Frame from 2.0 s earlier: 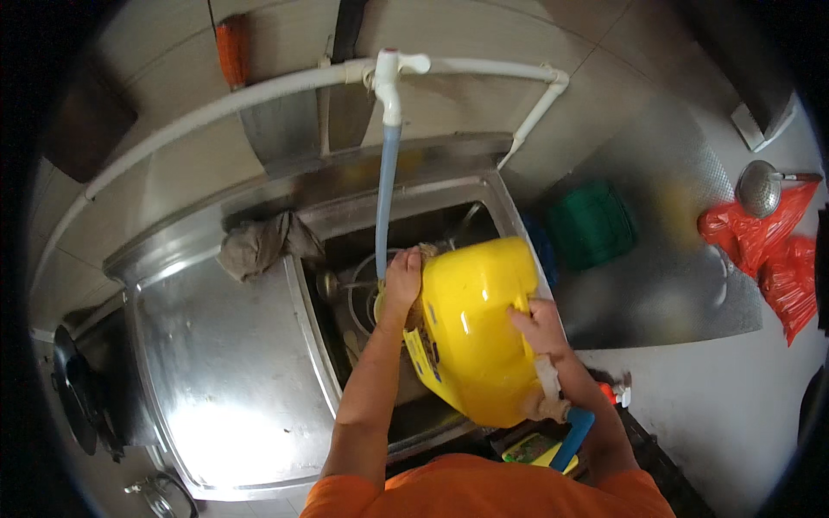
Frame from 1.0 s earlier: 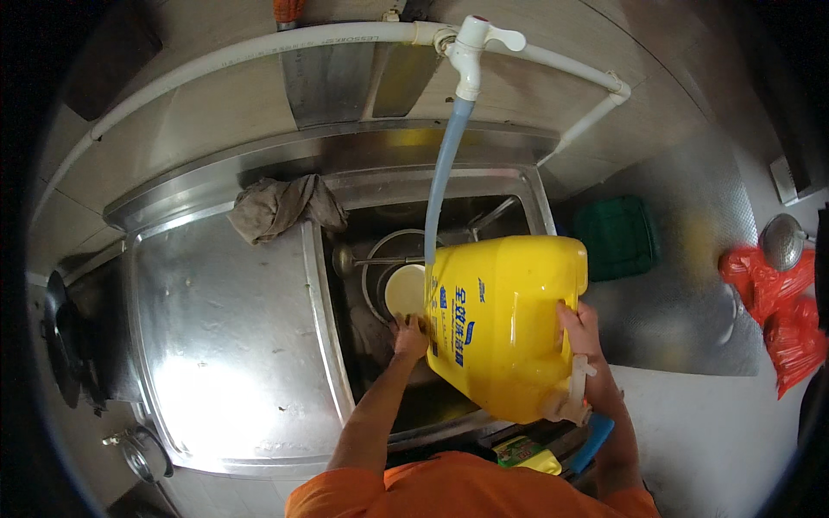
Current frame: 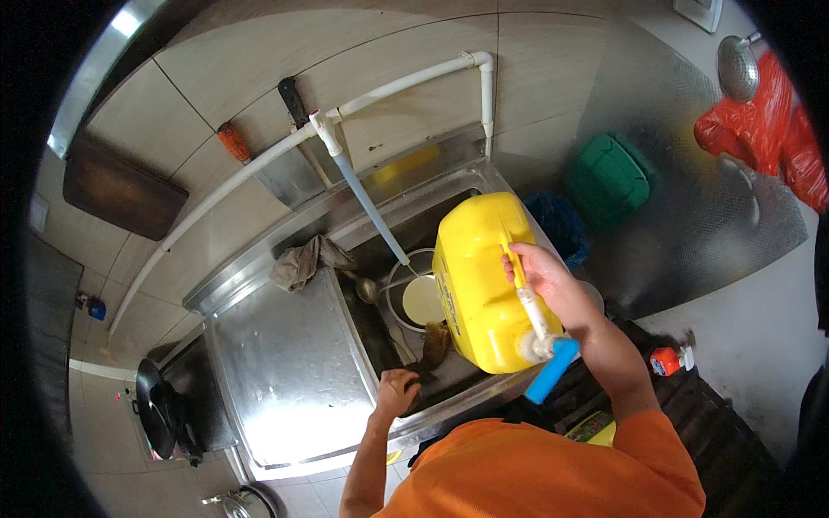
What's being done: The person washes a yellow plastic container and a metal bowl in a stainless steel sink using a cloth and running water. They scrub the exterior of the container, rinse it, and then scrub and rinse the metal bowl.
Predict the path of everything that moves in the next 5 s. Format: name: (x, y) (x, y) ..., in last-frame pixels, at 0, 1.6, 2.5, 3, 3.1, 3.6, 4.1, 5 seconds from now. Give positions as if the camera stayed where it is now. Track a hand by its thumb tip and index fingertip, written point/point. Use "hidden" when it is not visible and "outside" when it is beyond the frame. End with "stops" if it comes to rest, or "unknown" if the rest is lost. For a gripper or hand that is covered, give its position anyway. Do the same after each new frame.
large yellow detergent jug with blue pump: (495, 282) (518, 325) (586, 325) (609, 323) (609, 331) (574, 348) (558, 360) outside
left hand: (414, 383)/(411, 379) (424, 390)/(421, 389) (433, 382)/(433, 365) (498, 315)/(511, 295) (495, 322)/(503, 284) (470, 321)/(466, 326) (438, 332)/(435, 326) (565, 458)/(571, 451)
right hand: (508, 242)/(501, 249) (583, 244)/(595, 255) (665, 287)/(667, 298) (695, 302)/(694, 312) (697, 307)/(696, 320) (687, 357)/(685, 373) (652, 393)/(650, 403) outside

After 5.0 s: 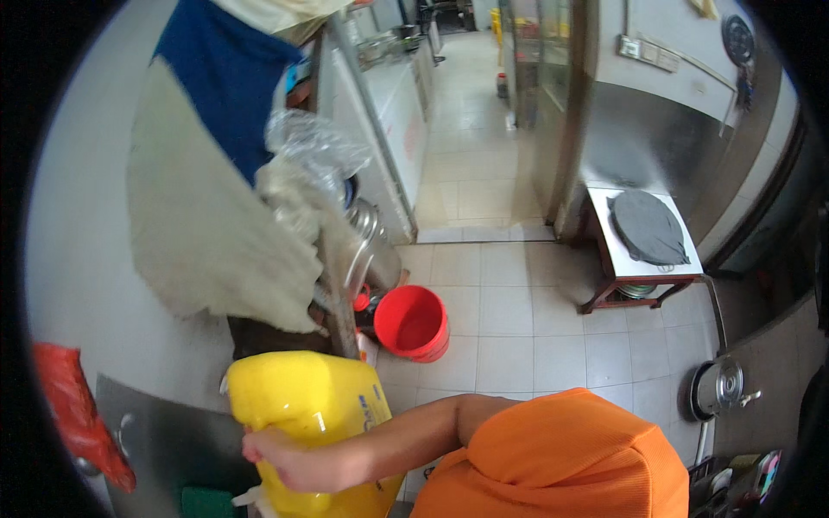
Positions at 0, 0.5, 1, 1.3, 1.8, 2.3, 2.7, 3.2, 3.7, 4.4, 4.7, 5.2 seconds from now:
large yellow detergent jug with blue pump: (317, 425) (476, 277) (555, 247) (564, 261) (558, 277) (568, 293) (572, 279) (575, 263) (573, 256) (562, 252) (564, 256) (576, 253)
left hand: (302, 472)/(298, 468) (344, 410)/(341, 406) (343, 361)/(341, 358) (387, 387)/(370, 375) (424, 305)/(415, 312) (461, 270)/(455, 274) (469, 257)/(464, 265) (491, 249)/(482, 255) (476, 310)/(468, 313) (477, 316)/(479, 326) (526, 272)/(520, 266) (579, 282)/(568, 268)
right hand: (250, 443)/(251, 451) (456, 250)/(454, 256) (553, 220)/(550, 227) (566, 237)/(566, 243) (572, 255)/(566, 258) (589, 284)/(585, 280) (592, 270)/(589, 266) (588, 247)/(589, 251) (580, 230)/(586, 237) (580, 223)/(582, 232) (580, 228)/(585, 236) (579, 218)/(574, 224)

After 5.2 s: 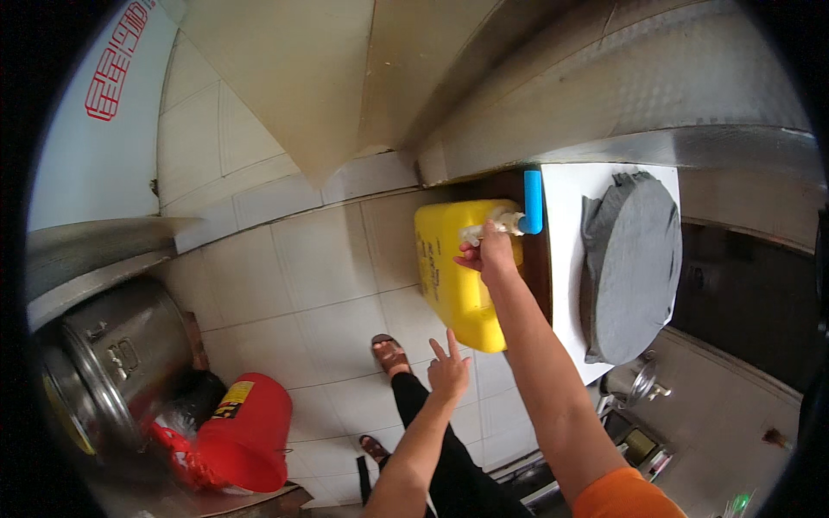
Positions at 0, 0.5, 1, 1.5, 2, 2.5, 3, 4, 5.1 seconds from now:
left hand: (471, 361)/(450, 328) (496, 381)/(479, 339) (493, 384)/(476, 339) (499, 383)/(479, 337) (506, 390)/(484, 346) (468, 398)/(450, 364) outside outside outside
right hand: (489, 218)/(471, 229) (496, 199)/(472, 192) (482, 221)/(485, 211) (487, 194)/(490, 196) (497, 197)/(499, 199) (480, 232)/(478, 214) (521, 424)/(520, 416) (283, 469)/(281, 464) outside

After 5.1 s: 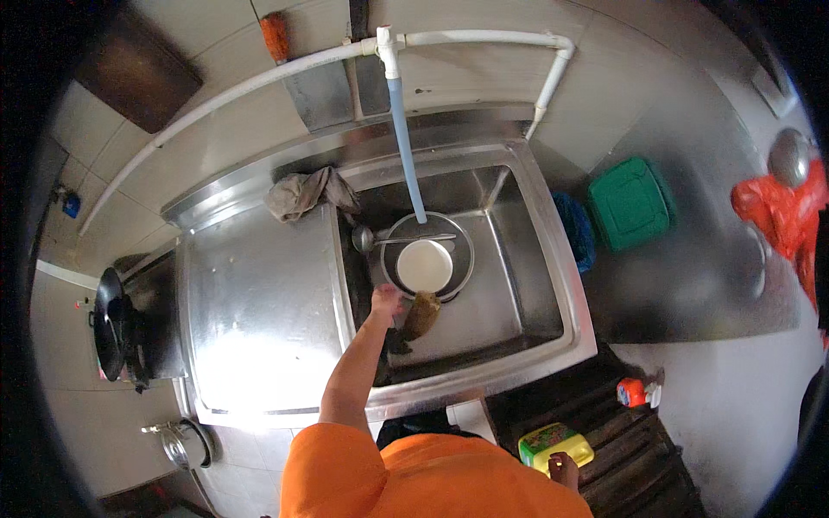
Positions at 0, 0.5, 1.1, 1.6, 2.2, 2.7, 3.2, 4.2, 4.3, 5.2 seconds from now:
large stainless steel bowl: (427, 258) (427, 258) (443, 287) (472, 293) (469, 292) (464, 296) (467, 293) (505, 311) stops
small white bowl: (424, 267) (439, 276) (446, 292) (389, 249) stops
small white soup spoon: hidden hidden hidden (454, 289) (455, 285) (459, 310) (380, 258) stops
left hand: (401, 292)/(398, 289) (426, 283)/(419, 277) (444, 315)/(444, 317) (401, 292)/(397, 290) (469, 304)/(463, 295) (454, 314)/(447, 309) (399, 268)/(396, 253) (435, 285)/(442, 286) (434, 285)/(441, 287) (438, 295)/(444, 295)
right hand: (551, 461)/(553, 457) (542, 367)/(542, 365) (488, 307)/(492, 304) (516, 312)/(518, 307) (509, 323)/(513, 321) (497, 332)/(497, 332) (506, 325)/(505, 325) (547, 349)/(555, 336) (547, 350)/(555, 336) (553, 353)/(558, 334)

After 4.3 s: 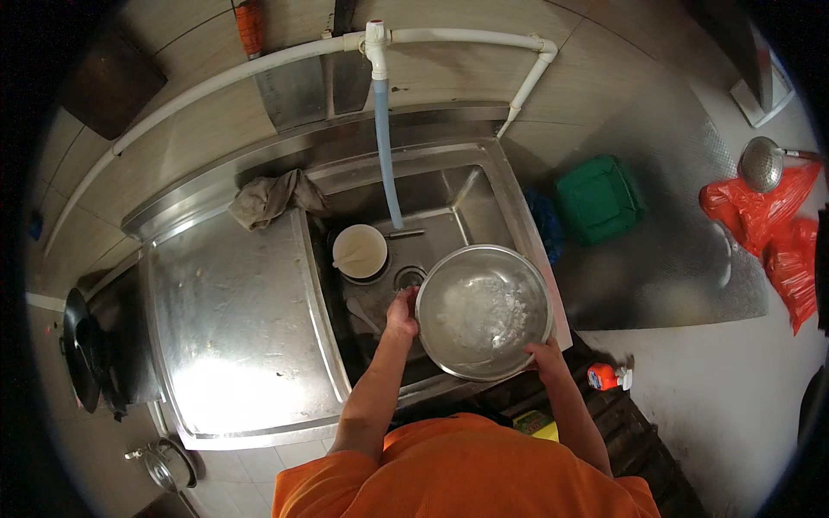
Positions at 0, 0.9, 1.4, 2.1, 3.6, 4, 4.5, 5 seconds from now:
large stainless steel bowl: (484, 312) (492, 312) (494, 310) (497, 310) (504, 307) stops
left hand: (408, 287)/(415, 288) (411, 295)/(417, 296) (414, 296)/(424, 296) (422, 298)/(431, 298) (429, 303)/(436, 308) (432, 304)/(436, 310) (439, 304)/(445, 309) (442, 306)/(450, 312)
right hand: (525, 345)/(531, 331) (533, 348)/(535, 330) (534, 347)/(538, 325) (535, 348)/(542, 319) (545, 343)/(554, 313) (547, 341)/(562, 308) (551, 344)/(568, 307) (553, 347)/(570, 308)

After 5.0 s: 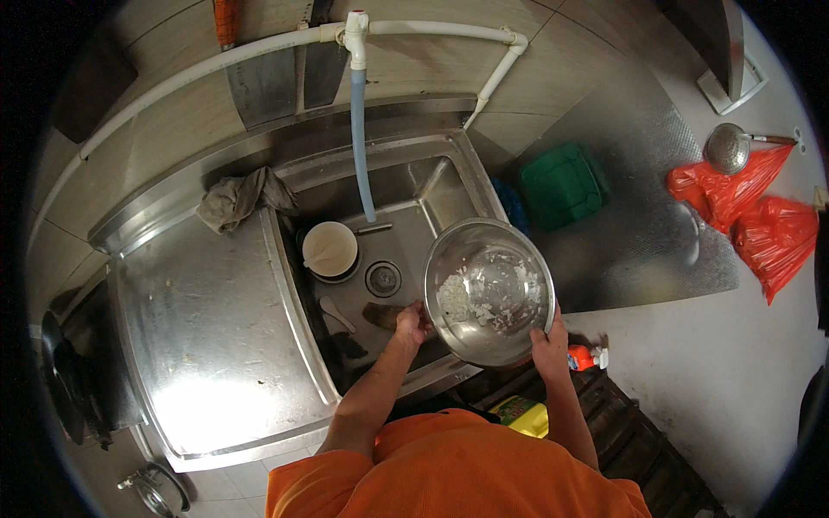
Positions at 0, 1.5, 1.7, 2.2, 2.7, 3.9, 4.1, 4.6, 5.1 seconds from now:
large stainless steel bowl: (490, 291) (476, 350) stops
left hand: (418, 299)/(425, 304) (495, 333)/(494, 329) (499, 363)/(498, 363) (504, 358)/(506, 355) (486, 364)/(485, 363) (474, 361)/(470, 358) (473, 339)/(465, 336) (459, 350)/(453, 350) (465, 366)/(458, 366)
right hand: (536, 329)/(549, 290) (524, 349)/(520, 341) (523, 350)/(517, 339) (522, 346)/(515, 334) (524, 347)/(516, 339) (518, 350)/(513, 339) stops

